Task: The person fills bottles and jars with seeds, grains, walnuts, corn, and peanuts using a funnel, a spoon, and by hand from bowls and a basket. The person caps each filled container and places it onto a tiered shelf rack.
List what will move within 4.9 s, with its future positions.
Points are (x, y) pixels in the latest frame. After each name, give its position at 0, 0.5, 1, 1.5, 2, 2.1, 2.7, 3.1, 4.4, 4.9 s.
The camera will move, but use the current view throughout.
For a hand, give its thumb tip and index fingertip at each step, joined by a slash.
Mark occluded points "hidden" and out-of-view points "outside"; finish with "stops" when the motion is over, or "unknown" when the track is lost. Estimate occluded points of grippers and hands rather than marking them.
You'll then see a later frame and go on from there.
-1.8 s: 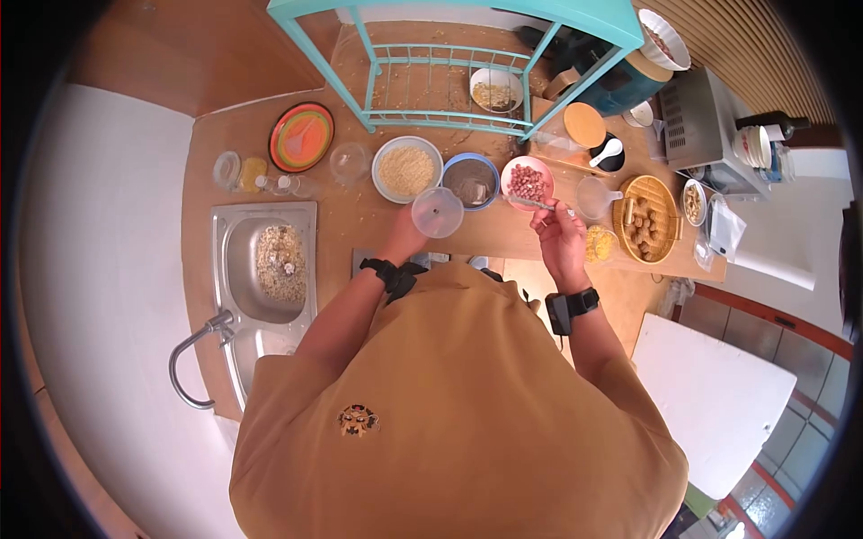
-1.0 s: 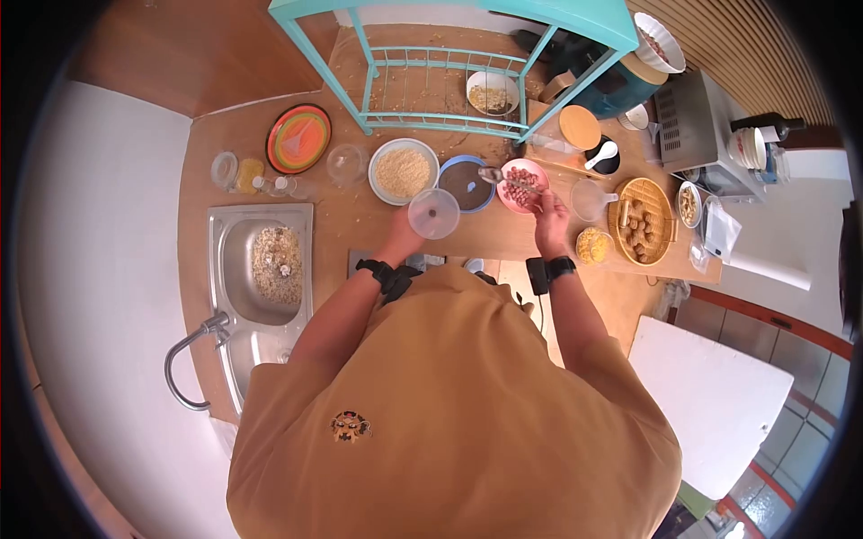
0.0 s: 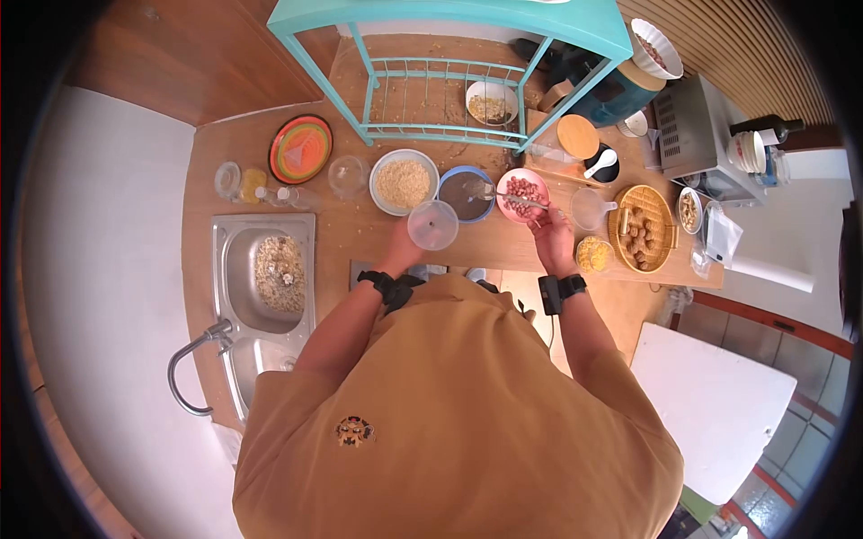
long metal spoon: (511, 198) (484, 220) (514, 190) (491, 204) (521, 195) (524, 193) (486, 222) (512, 205) (514, 193) (478, 226)
right hand: (555, 205)/(544, 204) (517, 227)/(505, 224) (543, 200)/(532, 196) (513, 206)/(503, 205) (558, 203)/(546, 202) (565, 202)/(552, 200) (524, 231)/(512, 229) (534, 207)/(524, 209) (556, 198)/(545, 196) (505, 234)/(497, 234)

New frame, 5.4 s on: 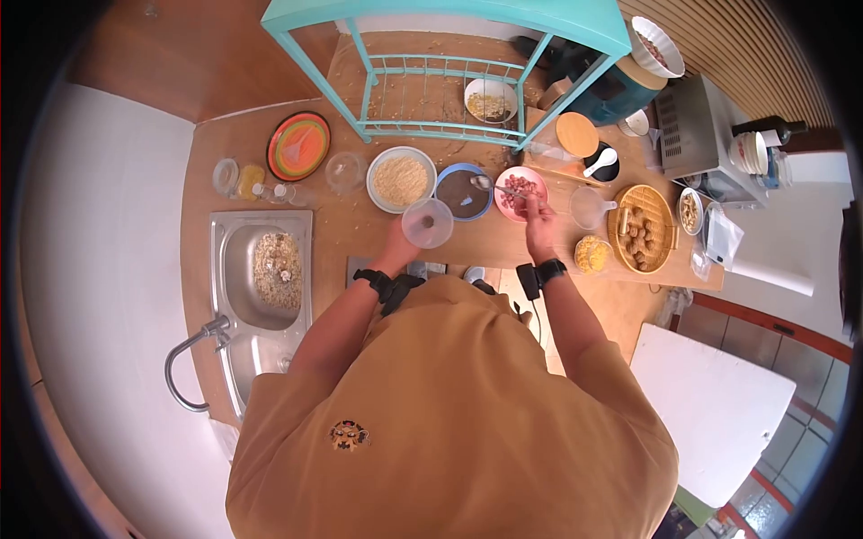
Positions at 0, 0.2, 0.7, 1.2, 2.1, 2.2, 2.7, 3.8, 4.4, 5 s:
long metal spoon: (506, 190) (491, 192) (489, 202) (510, 195) (515, 189) (516, 191) (488, 215) (492, 217) (522, 194) (486, 205)
right hand: (530, 197)/(519, 198) (517, 197)/(506, 196) (520, 205)/(510, 204) (545, 200)/(535, 200) (555, 204)/(539, 200) (541, 201)/(529, 200) (506, 219)/(495, 220) (535, 218)/(519, 217) (558, 207)/(541, 206) (505, 207)/(495, 205)

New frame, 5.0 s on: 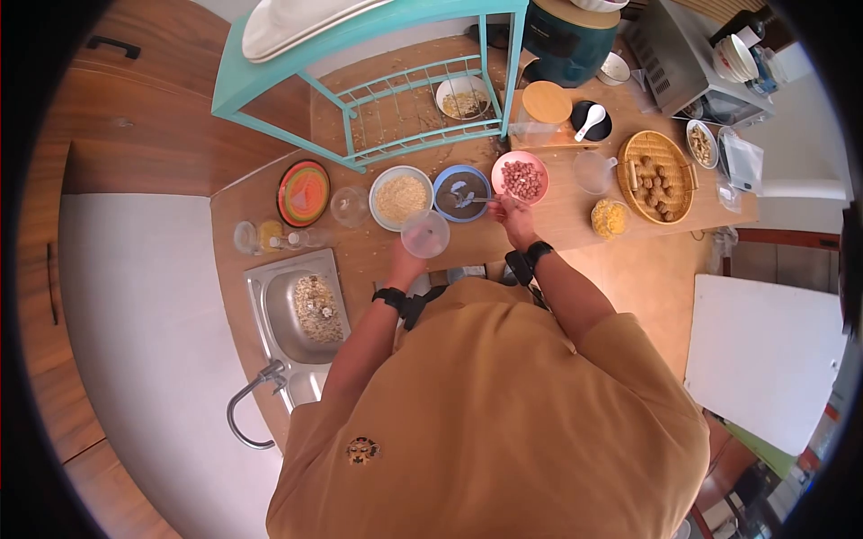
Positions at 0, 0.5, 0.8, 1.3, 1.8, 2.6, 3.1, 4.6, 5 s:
long metal spoon: (484, 199) (499, 187) (489, 193) (450, 236) (495, 184) (490, 186) (469, 217) (484, 199) (491, 192)
right hand: (503, 196)/(494, 197) (532, 184)/(520, 186) (536, 184)/(521, 187) (479, 243)/(475, 243) (517, 186)/(509, 189) (528, 184)/(518, 185) (508, 204)/(496, 208) (521, 196)/(511, 197) (539, 186)/(525, 187)

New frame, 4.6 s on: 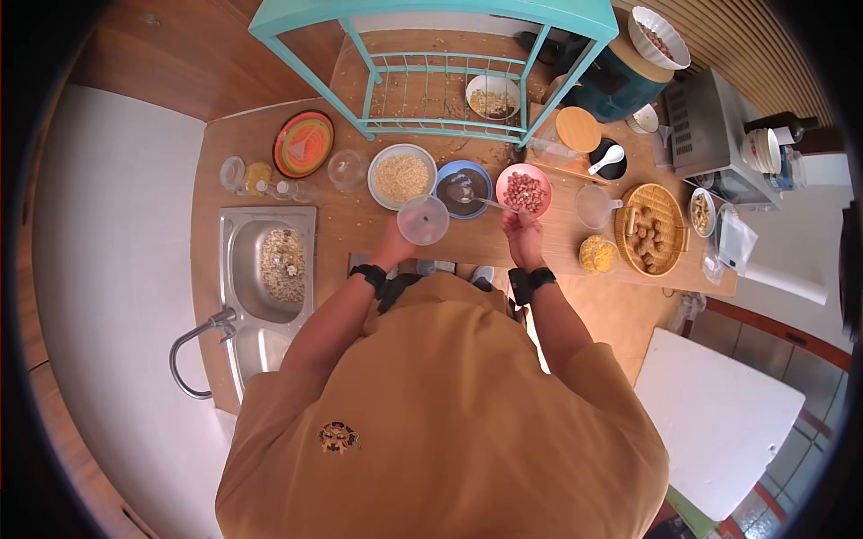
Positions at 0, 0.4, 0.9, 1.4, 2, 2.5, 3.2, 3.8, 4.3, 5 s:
long metal spoon: (487, 202) (502, 199) (456, 231) (497, 200) (484, 204) (480, 206) (507, 190) (470, 219) (510, 198) (493, 202)
right hand: (524, 210)/(513, 208) (551, 208)/(537, 204) (485, 249)/(480, 245) (519, 210)/(512, 207) (513, 213)/(502, 211) (507, 211)/(496, 209) (549, 203)/(537, 198) (504, 228)/(493, 226) (542, 206)/(530, 204) (518, 212)/(508, 208)

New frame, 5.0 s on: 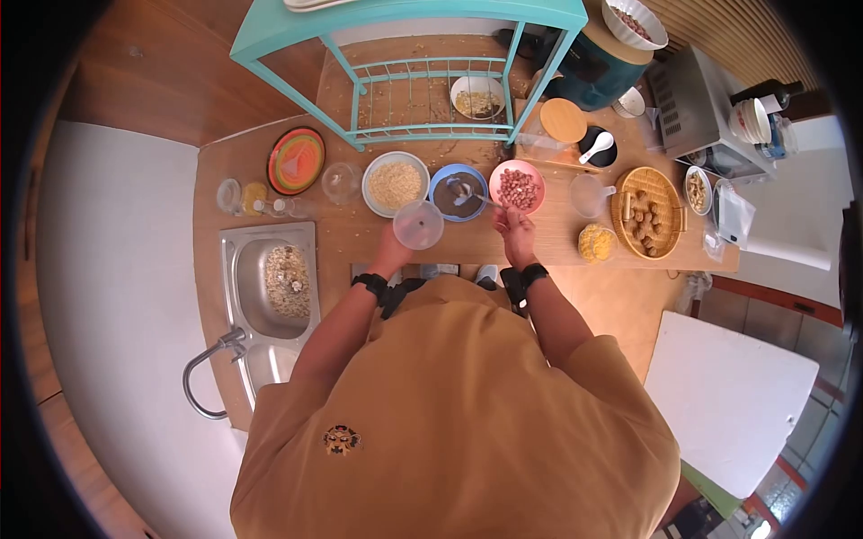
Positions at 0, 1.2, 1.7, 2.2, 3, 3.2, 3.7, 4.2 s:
long metal spoon: (487, 201) (497, 192) (456, 222) (505, 192) (483, 193) (479, 207) (492, 196) (498, 192)
right hand: (512, 208)/(502, 206) (543, 200)/(530, 196) (491, 225)/(481, 223) (531, 197)/(521, 197) (502, 195)/(492, 194) (502, 205)/(493, 205) (523, 199)/(513, 199) (537, 196)/(525, 194)

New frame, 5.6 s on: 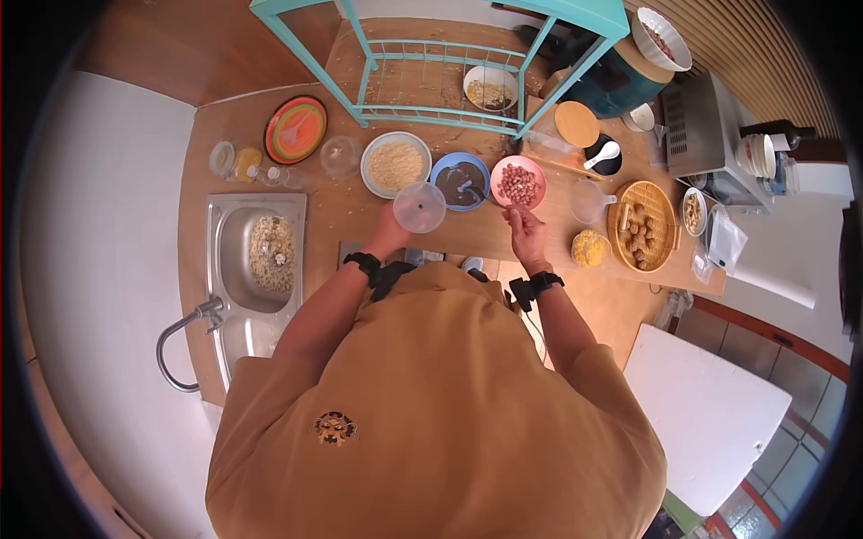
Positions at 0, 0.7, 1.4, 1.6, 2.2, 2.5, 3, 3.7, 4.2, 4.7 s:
long metal spoon: (492, 201) (481, 191) (505, 192) (488, 203) (491, 206) (509, 201) (503, 189) (482, 203) (511, 194) (480, 207)
right hand: (512, 210)/(508, 209) (508, 200)/(500, 198) (554, 202)/(540, 199) (534, 211)/(519, 207) (537, 225)/(522, 217) (553, 219)/(539, 211) (522, 200)/(515, 194) (507, 212)/(499, 208) (549, 208)/(535, 202) (520, 216)/(505, 212)

